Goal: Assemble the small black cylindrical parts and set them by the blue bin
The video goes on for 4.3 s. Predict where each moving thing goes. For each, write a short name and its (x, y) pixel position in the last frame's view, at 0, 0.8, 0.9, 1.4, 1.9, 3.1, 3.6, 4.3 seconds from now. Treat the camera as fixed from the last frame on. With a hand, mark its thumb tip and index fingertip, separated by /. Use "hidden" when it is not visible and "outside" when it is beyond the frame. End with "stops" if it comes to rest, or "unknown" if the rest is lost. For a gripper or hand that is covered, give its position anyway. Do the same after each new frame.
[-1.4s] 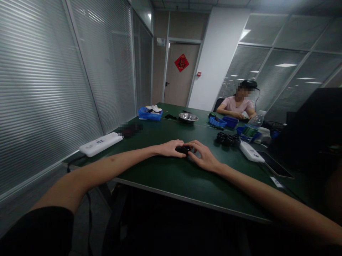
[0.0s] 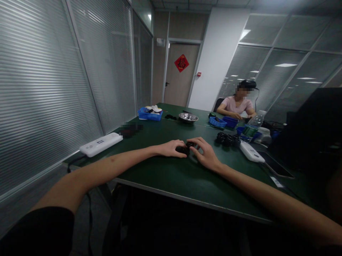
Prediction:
black cylindrical part: (183, 150) (183, 150) (183, 150) (183, 150) (183, 150) (182, 148) (178, 141) (151, 125)
small black round part: (191, 144) (193, 147) (193, 147) (192, 145) (198, 142) hidden hidden hidden
left hand: (187, 157)/(188, 152) (186, 157)/(187, 153) (187, 157)/(187, 153) (186, 157)/(188, 152) (186, 157)/(187, 153) (187, 155)/(185, 149) (181, 147)/(178, 142) (154, 128)/(149, 126)
right hand: (192, 148)/(188, 142) (192, 150)/(189, 146) (193, 150)/(189, 146) (195, 143)/(191, 143) (201, 137)/(196, 143) (189, 153)/(183, 144) (190, 152)/(185, 139) (190, 152)/(184, 143)

